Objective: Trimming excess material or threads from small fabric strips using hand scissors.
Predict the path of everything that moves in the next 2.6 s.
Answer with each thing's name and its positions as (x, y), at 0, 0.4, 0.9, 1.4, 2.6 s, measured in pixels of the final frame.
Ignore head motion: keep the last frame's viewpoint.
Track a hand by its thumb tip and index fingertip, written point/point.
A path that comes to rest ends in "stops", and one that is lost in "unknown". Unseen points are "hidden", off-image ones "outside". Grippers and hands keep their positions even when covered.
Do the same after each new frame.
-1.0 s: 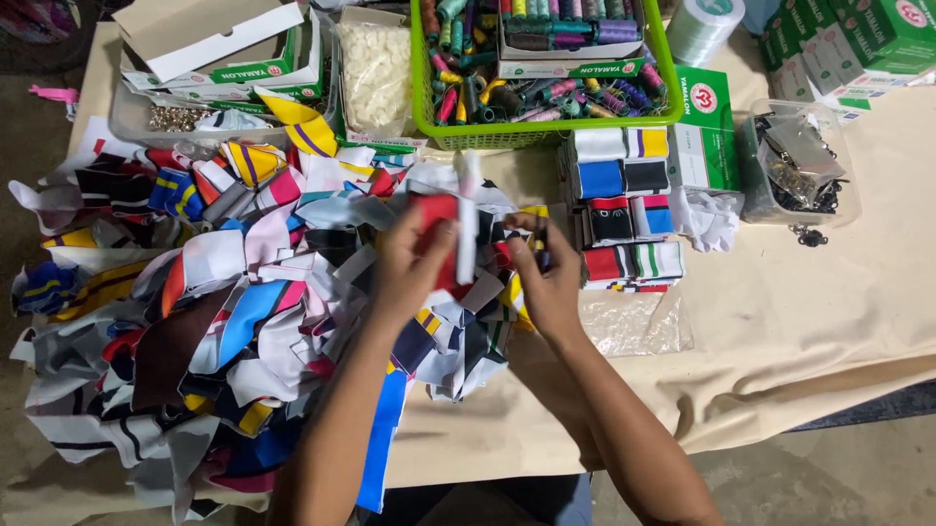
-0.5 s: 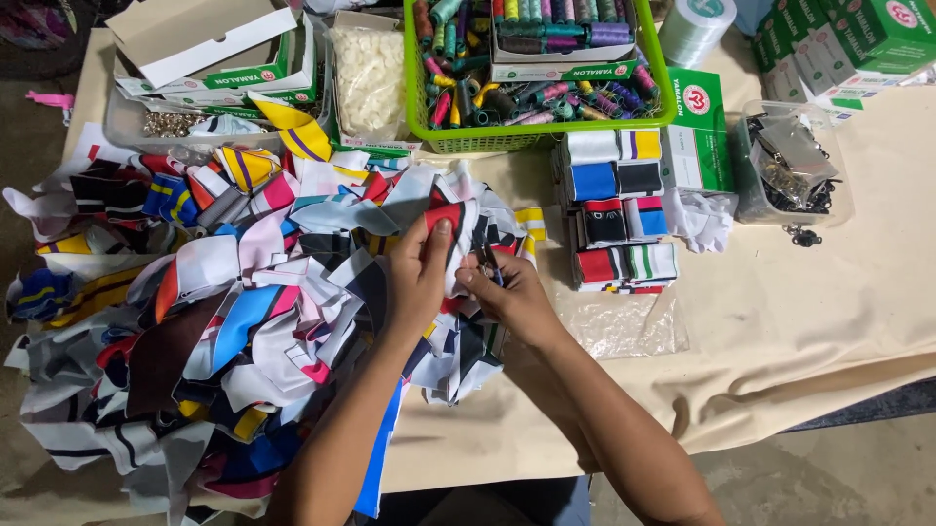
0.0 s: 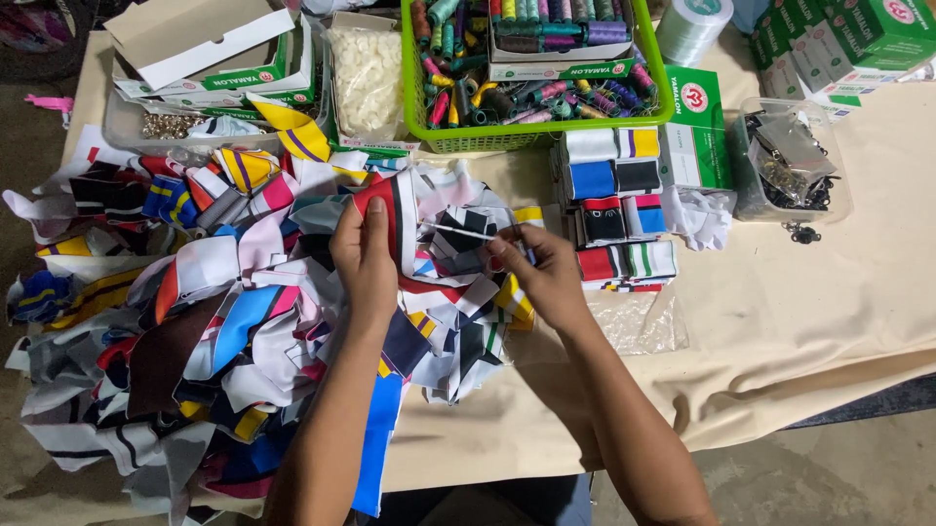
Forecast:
red, black and white fabric strip: (392, 219) (444, 239) (368, 248) (446, 243) (464, 241)
small dark thread snips: (525, 250) (578, 218) (562, 224) (548, 220) (535, 230)
left hand: (378, 204)/(392, 198) (426, 220)/(437, 185) (342, 202)/(362, 192) (443, 216)/(452, 215) (482, 241)/(478, 269)
right hand: (486, 241)/(485, 239) (549, 211)/(546, 208) (519, 222)/(522, 213) (500, 211)/(504, 203) (499, 242)/(497, 248)

